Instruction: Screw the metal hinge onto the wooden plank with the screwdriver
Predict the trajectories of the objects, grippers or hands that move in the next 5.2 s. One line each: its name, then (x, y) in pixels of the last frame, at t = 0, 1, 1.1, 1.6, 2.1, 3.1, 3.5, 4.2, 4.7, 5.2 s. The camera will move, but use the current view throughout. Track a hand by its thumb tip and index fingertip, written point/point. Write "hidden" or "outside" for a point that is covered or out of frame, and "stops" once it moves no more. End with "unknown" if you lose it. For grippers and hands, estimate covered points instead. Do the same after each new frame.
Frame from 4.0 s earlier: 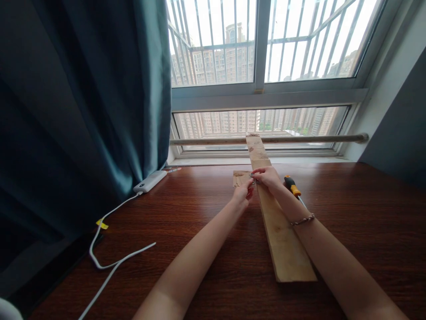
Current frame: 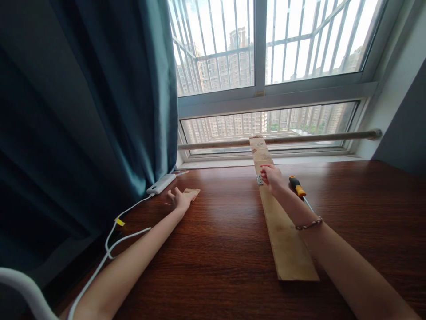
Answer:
black and yellow screwdriver: (300, 191) (300, 191) (300, 191) (300, 191) (300, 191) (299, 191) (305, 153) (285, 150) (281, 150) (281, 151)
small metal screws: hidden (240, 190) (239, 191) hidden hidden (200, 194) stops
left hand: (196, 193)/(181, 187) (241, 195)/(242, 194) (237, 192)/(238, 192) (202, 193)/(200, 191) (200, 194)/(197, 191) (254, 174)/(258, 179) (260, 177)/(262, 180) stops
right hand: (260, 167)/(262, 166) (242, 176)/(237, 184) (243, 176)/(238, 183) (258, 161)/(248, 168) (275, 147)/(261, 154) (294, 192)/(296, 187) (301, 150)/(304, 156) (281, 150)/(286, 152) (275, 152)/(283, 153) (276, 152)/(283, 152)

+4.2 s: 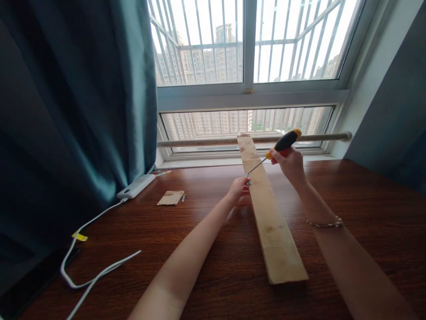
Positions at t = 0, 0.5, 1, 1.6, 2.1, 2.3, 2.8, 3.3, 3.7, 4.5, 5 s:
right hand: (270, 150)/(275, 151) (265, 151)/(272, 153) (266, 151)/(272, 152) (260, 152)/(268, 151) (263, 151)/(268, 156) (264, 154)/(268, 150) (269, 148)/(275, 155) (264, 153)/(270, 159) (259, 161)/(264, 156) (258, 155)/(270, 152) (261, 151)/(274, 151)

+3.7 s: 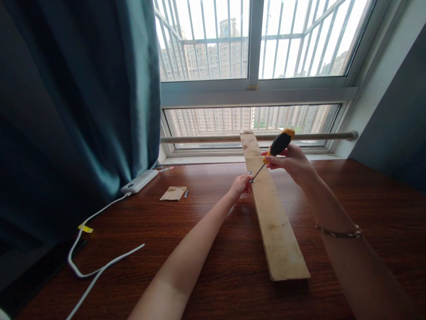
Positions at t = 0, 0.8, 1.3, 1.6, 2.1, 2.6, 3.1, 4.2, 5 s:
black and yellow screwdriver: (274, 150) (273, 150) (277, 152) (273, 151) (276, 151) (267, 149) (262, 148) (263, 151) (281, 139)
right hand: (262, 158)/(268, 153) (262, 153)/(274, 150) (265, 149)/(278, 149) (269, 159)/(272, 150) (266, 148)/(276, 151) (264, 152)/(271, 144) (265, 151)/(269, 133) (258, 152)/(269, 140) (277, 142)/(285, 125)

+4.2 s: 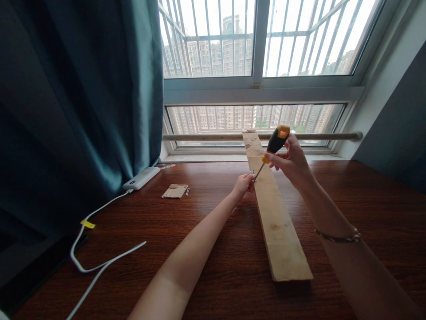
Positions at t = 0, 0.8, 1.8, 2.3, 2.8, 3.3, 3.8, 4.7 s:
black and yellow screwdriver: (271, 150) (289, 138) (293, 188) stops
right hand: (263, 151)/(273, 139) (282, 142)/(291, 124) (288, 185)/(289, 183) (255, 180)/(257, 179) (254, 179)/(255, 180) (254, 180)/(255, 179) (261, 164)/(262, 165) (253, 171)/(252, 171)

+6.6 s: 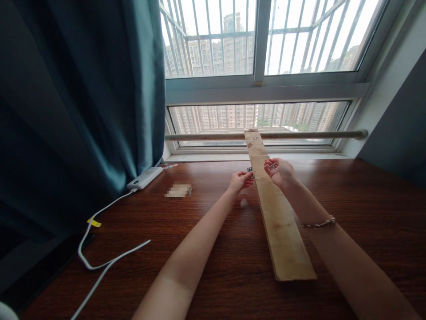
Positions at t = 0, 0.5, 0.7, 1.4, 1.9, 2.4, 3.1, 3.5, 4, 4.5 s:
metal hinge: (250, 173) (198, 172) (178, 183) (179, 190) (179, 190) (181, 190) (177, 192) (177, 192) hidden hidden
small metal screws: (272, 166) (258, 172) (256, 174) (251, 180) (252, 181) (249, 182) (229, 202) (212, 191) hidden hidden
left hand: (254, 172)/(250, 176) (206, 171)/(198, 174) (181, 183)/(175, 186) (180, 188)/(178, 191) (182, 189)/(180, 191) (179, 184)/(178, 181) (233, 205)/(235, 205) (211, 195)/(212, 195) (194, 191)/(190, 189) (194, 189)/(189, 189)
right hand: (270, 158)/(273, 159) (253, 167)/(257, 163) (250, 169)/(254, 164) (244, 174)/(249, 169) (244, 174)/(250, 170) (247, 167)/(247, 171) (228, 183)/(228, 195) (228, 187)/(228, 195) (230, 183)/(229, 191) (228, 183)/(227, 193)

